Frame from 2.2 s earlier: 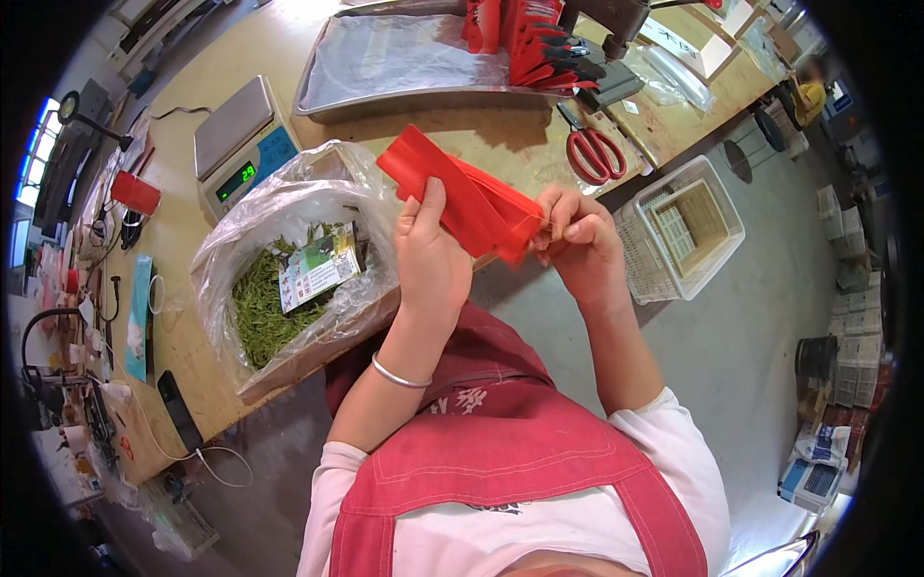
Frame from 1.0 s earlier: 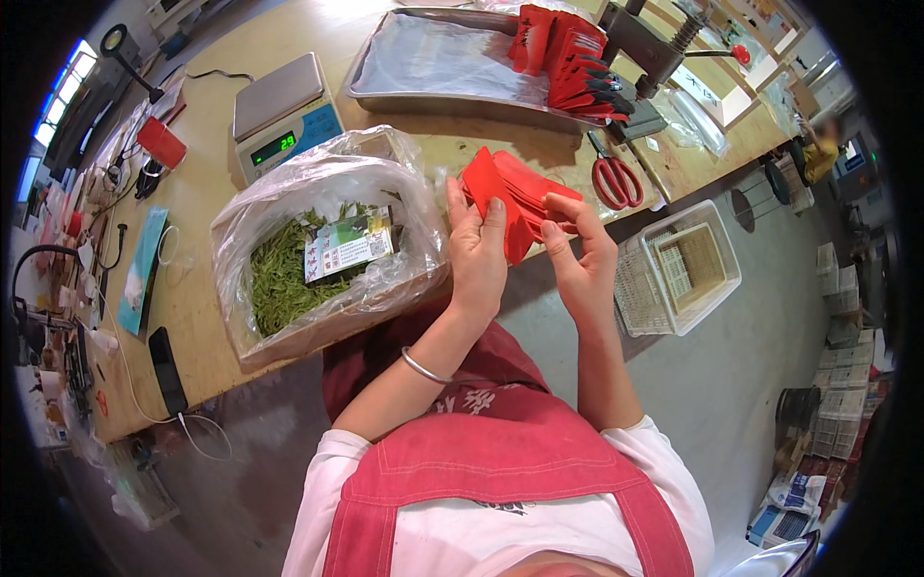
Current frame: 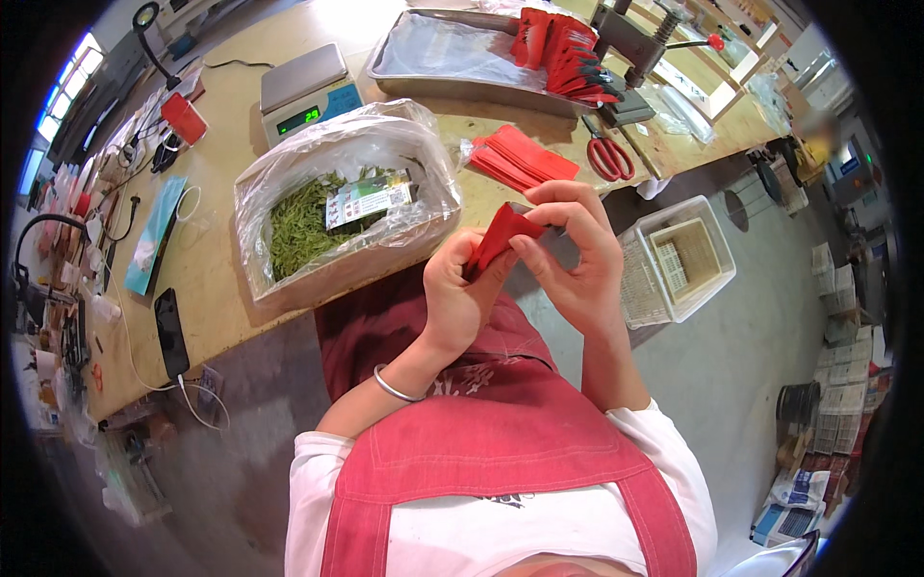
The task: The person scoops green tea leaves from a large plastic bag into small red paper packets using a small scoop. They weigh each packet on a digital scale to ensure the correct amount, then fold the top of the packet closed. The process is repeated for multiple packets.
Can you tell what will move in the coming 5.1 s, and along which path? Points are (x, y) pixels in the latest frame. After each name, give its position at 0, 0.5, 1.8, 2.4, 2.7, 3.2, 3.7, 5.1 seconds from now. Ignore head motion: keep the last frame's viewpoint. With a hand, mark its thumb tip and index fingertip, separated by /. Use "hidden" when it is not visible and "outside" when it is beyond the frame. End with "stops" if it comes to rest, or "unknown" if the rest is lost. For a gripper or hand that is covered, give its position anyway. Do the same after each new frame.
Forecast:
red packet with dark lining: (501, 238) (465, 288) (426, 343) (431, 348) (440, 347) (434, 344) (435, 341) (365, 337)
left hand: (514, 255)/(504, 252) (476, 300)/(464, 278) (435, 359)/(420, 305) (440, 369)/(435, 313) (448, 370)/(438, 316) (444, 360)/(431, 300) (442, 355)/(432, 315) (402, 343)/(364, 313)
right hand: (514, 243)/(530, 218) (487, 311)/(494, 303) (442, 380)/(434, 352) (444, 388)/(429, 367) (454, 383)/(451, 359) (446, 385)/(435, 356) (449, 381)/(442, 356) (409, 366)/(386, 338)

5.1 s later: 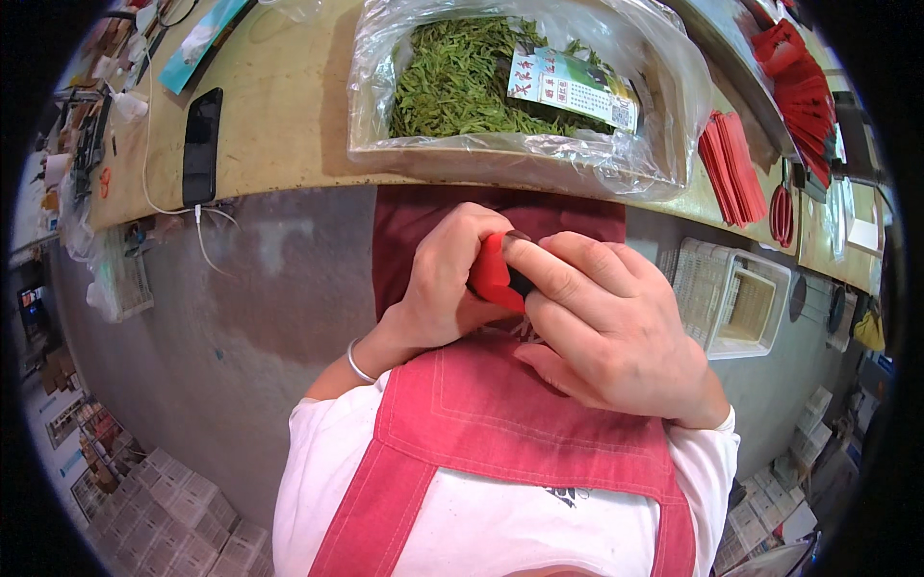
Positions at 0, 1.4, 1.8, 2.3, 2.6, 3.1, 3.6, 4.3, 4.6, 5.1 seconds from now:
red packet with dark lining: (498, 273) (361, 195) (368, 189) (382, 190) (381, 187) (382, 188) (386, 194) (370, 200) (369, 200) (359, 200)
printed card scoop: (572, 87) (593, 87) (619, 77) (583, 107) (557, 99) (531, 103) (532, 108) (535, 110) (532, 104) (521, 106)
left hand: (529, 291)/(510, 239) (453, 245)/(370, 158) (458, 240)/(376, 153) (463, 233)/(389, 153) (461, 232)/(392, 155) (459, 236)/(394, 157) (459, 246)/(395, 162) (448, 248)/(387, 168) (449, 245)/(386, 168) (441, 243)/(378, 164)
right hand: (542, 346)/(542, 308) (625, 90)/(623, 76) (645, 55)/(632, 42) (609, 79)/(590, 66) (583, 75)/(567, 65) (546, 79)/(529, 69) (537, 83)/(523, 76) (534, 83)/(526, 79) (535, 80)/(526, 75) (523, 84)/(517, 87)

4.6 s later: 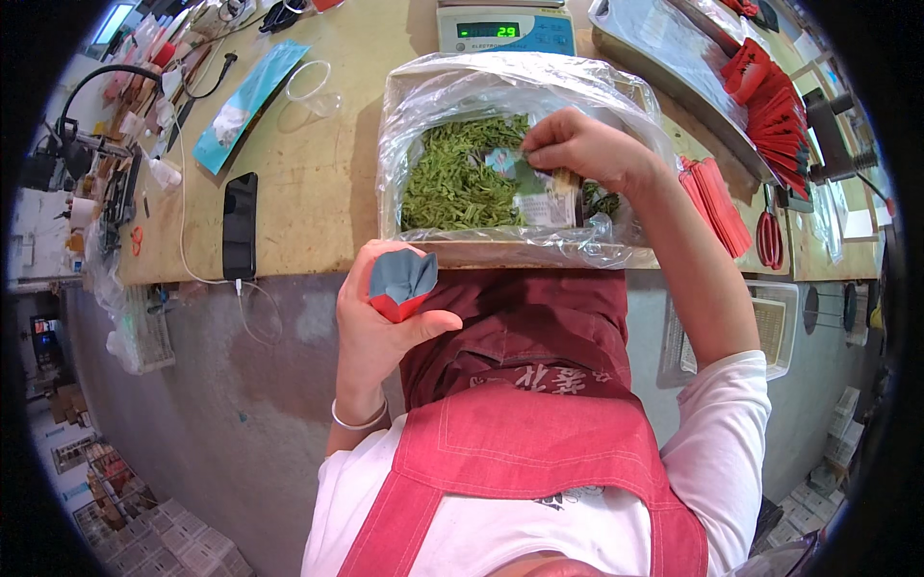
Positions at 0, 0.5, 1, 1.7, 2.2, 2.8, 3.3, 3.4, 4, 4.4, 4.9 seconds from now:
red packet with dark lining: (400, 287) (392, 287) (371, 284) (365, 278) (401, 203) (482, 140) (499, 132) (498, 133) (500, 146) (489, 136) (422, 144)
printed card scoop: (528, 186) (519, 190) (517, 183) (515, 175) (554, 148) (594, 125) (593, 118) (593, 118) (596, 120) (627, 114) (545, 155)
left hand: (467, 321)/(411, 259) (461, 320)/(405, 256) (444, 315)/(381, 253) (441, 307)/(373, 247) (455, 236)/(389, 176) (505, 182)/(465, 95) (520, 176)/(477, 87) (522, 175)/(477, 87) (531, 192)/(482, 105) (523, 180)/(476, 110) (491, 187)/(415, 123)
right hand: (529, 165)/(521, 160) (518, 170)/(514, 172) (512, 156)/(507, 165) (518, 154)/(513, 158) (558, 115)/(545, 110) (607, 101)/(595, 96) (609, 90)/(599, 81) (614, 85)/(599, 75) (615, 83)/(601, 74) (657, 72)/(640, 57) (570, 122)/(557, 106)

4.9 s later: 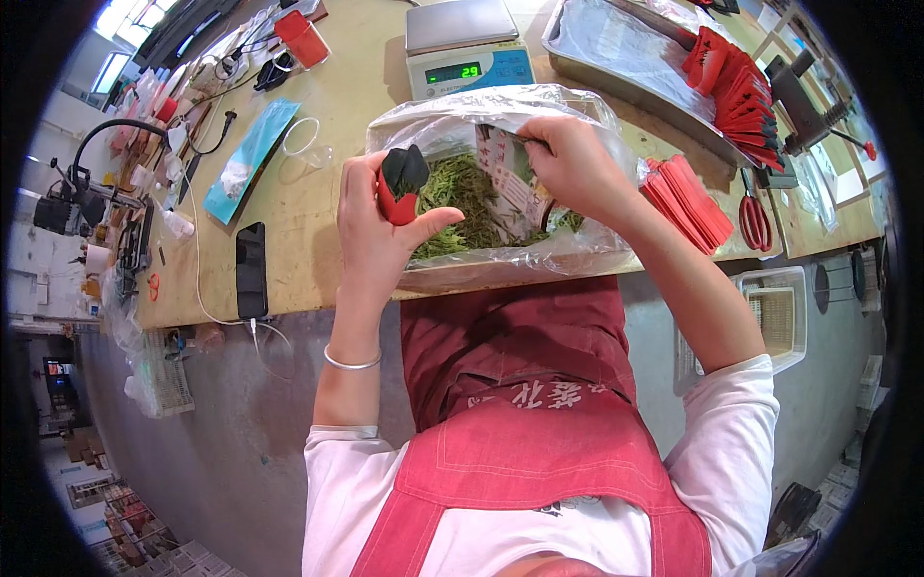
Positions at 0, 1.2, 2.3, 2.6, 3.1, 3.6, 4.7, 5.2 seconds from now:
red packet with dark lining: (400, 185) (385, 193) (399, 208) (395, 211) (453, 163) (411, 156) (393, 177) (367, 182)
printed card scoop: (514, 180) (500, 206) (511, 174) (505, 206) (541, 201) (545, 201) (509, 217) (511, 207)
left hand: (463, 215)/(392, 167) (455, 218)/(386, 173) (468, 236)/(401, 189) (466, 240)/(396, 192) (498, 218)/(460, 146) (475, 202)/(430, 138) (464, 216)/(403, 150) (436, 216)/(375, 153)
right hand: (532, 145)/(520, 133) (510, 174)/(495, 171) (539, 162)/(530, 147) (517, 182)/(506, 175) (551, 181)/(542, 169) (555, 176)/(541, 164) (503, 205)/(498, 203) (505, 191)/(498, 197)

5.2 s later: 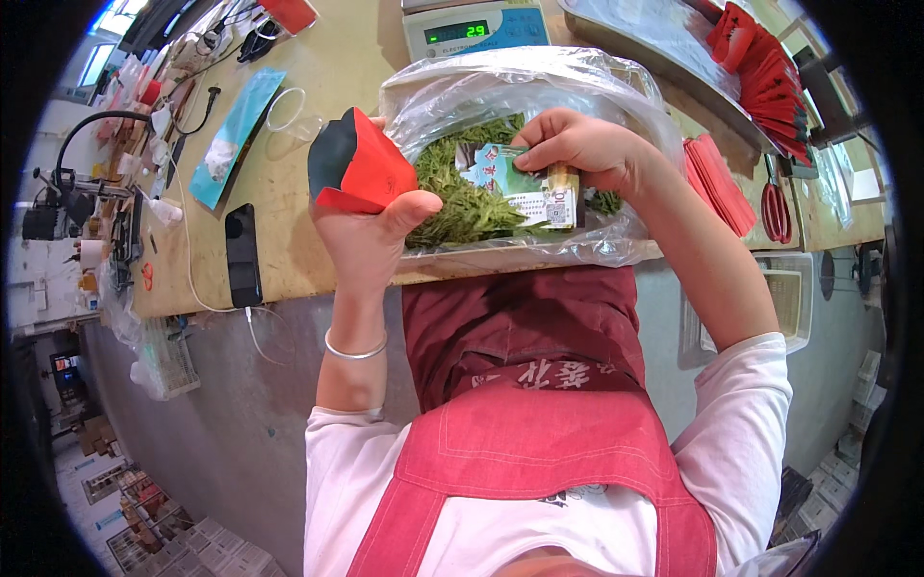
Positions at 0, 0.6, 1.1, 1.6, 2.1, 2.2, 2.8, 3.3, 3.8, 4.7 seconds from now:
red packet with dark lining: (358, 164) (413, 155) (504, 150) (515, 142) (496, 134) (465, 124) (388, 151) (389, 153) (392, 153) (385, 154)
printed card scoop: (523, 183) (585, 155) (622, 117) (608, 100) (631, 105) (611, 144) (538, 173) (540, 165) (534, 197) (523, 195)
left hand: (440, 205)/(367, 128) (496, 200)/(411, 125) (539, 196)/(479, 95) (546, 190)/(477, 85) (544, 184)/(464, 81) (536, 172)/(444, 75) (485, 184)/(364, 102) (488, 188)/(365, 103) (489, 190)/(366, 100) (482, 188)/(361, 102)
right hand: (517, 166)/(509, 171) (590, 122)/(573, 121) (643, 94)/(628, 79) (626, 68)/(609, 54) (650, 76)/(628, 55) (626, 115)/(605, 94) (542, 148)/(525, 139) (540, 140)/(524, 132) (526, 179)/(510, 172) (516, 176)/(499, 180)

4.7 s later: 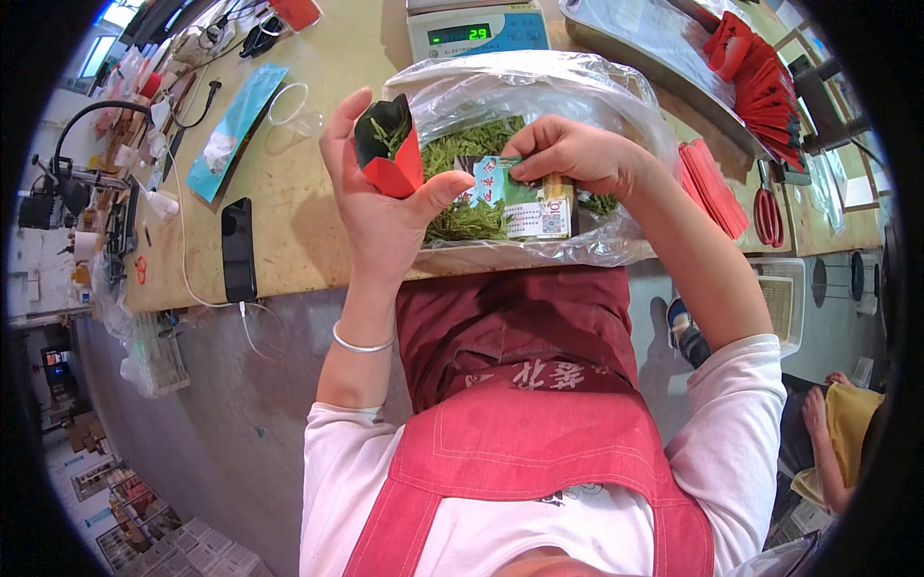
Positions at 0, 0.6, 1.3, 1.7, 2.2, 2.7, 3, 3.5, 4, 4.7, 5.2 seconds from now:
red packet with dark lining: (388, 149) (386, 146) (488, 148) (516, 146) (490, 139) (523, 149) (517, 139) (506, 162) (534, 155) (565, 143) (603, 239)
printed card scoop: (518, 196) (526, 181) (616, 108) (605, 98) (579, 170) (564, 157) stops
left hand: (483, 184)/(366, 98) (483, 181)/(363, 98) (532, 197)/(448, 76) (557, 197)/(475, 71) (561, 195)/(479, 75) (551, 190)/(503, 85) (536, 186)/(498, 95) (505, 170)/(488, 119) (533, 180)/(515, 130) (537, 198)/(523, 124) (580, 276)/(588, 219)
right hand: (513, 176)/(497, 180) (524, 164)/(508, 166) (643, 82)/(618, 63) (628, 61)/(608, 43) (596, 152)/(587, 129) (533, 186)/(518, 78) (532, 185)/(541, 49) (510, 208)/(550, 103) (531, 194)/(604, 93) (598, 189)/(642, 149) (632, 286)/(658, 266)

